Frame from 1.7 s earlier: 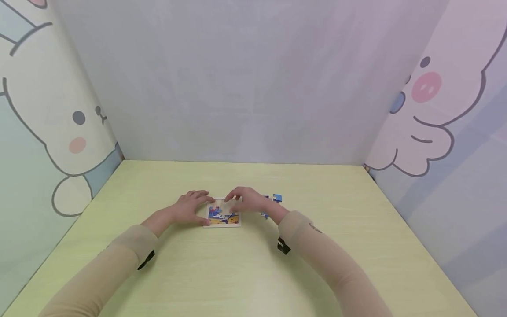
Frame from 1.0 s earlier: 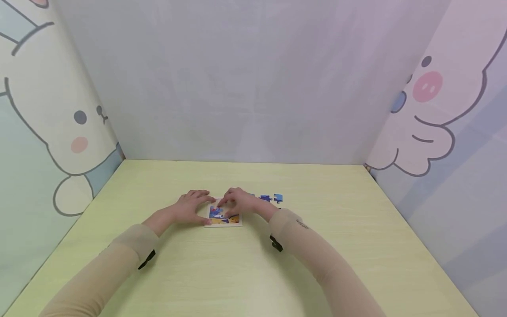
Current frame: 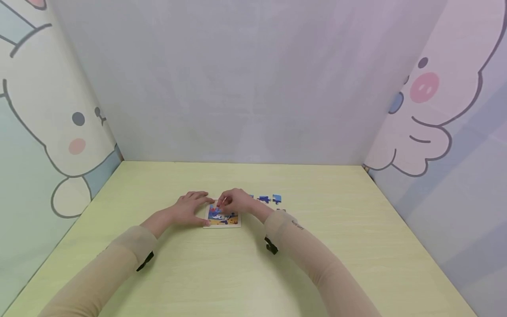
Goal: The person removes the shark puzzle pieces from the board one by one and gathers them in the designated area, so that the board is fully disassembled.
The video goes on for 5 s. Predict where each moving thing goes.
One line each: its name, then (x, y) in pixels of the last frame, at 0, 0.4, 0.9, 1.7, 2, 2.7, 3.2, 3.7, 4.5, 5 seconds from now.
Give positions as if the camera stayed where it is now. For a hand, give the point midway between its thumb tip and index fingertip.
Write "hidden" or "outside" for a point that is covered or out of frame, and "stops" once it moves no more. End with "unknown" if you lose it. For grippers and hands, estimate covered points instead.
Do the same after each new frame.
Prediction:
blue and red puzzle piece: (215, 210) (219, 207) (234, 205) (251, 212) stops
right hand: (217, 211) (222, 206) (237, 204) (255, 210) (255, 211) (242, 211) (235, 218) (234, 219) (233, 216) (237, 210)

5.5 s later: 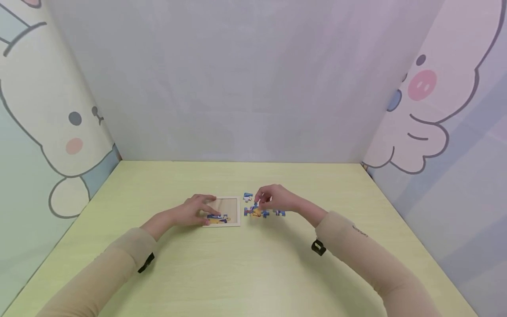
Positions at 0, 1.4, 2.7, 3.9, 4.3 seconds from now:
orange and blue corner puzzle piece: (257, 210) (283, 227) stops
right hand: (257, 208) (285, 224) (248, 206) (221, 218) (221, 219)

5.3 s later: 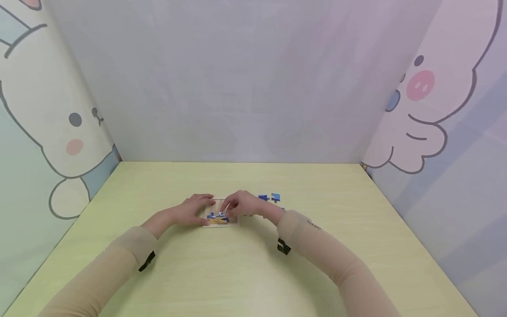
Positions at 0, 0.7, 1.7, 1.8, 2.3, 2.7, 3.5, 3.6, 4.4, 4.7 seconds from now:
blue, white and yellow edge puzzle piece: (222, 218) (239, 215) (265, 227) stops
right hand: (223, 215) (241, 214) (267, 226) (267, 226) (266, 223) (256, 211) (230, 214) (227, 214) (216, 221) (215, 221)

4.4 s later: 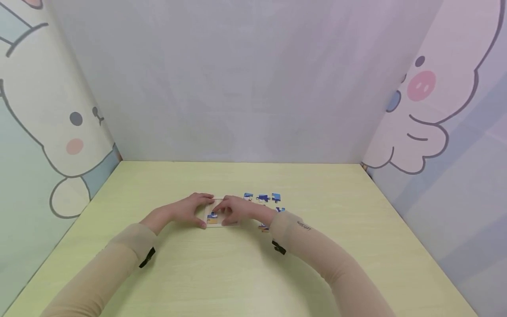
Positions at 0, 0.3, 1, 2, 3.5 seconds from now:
yellow and blue corner puzzle piece: (212, 218) (212, 219) (212, 219) (221, 216) (250, 228)
right hand: (216, 220) (216, 220) (213, 215) (220, 212) (250, 225)

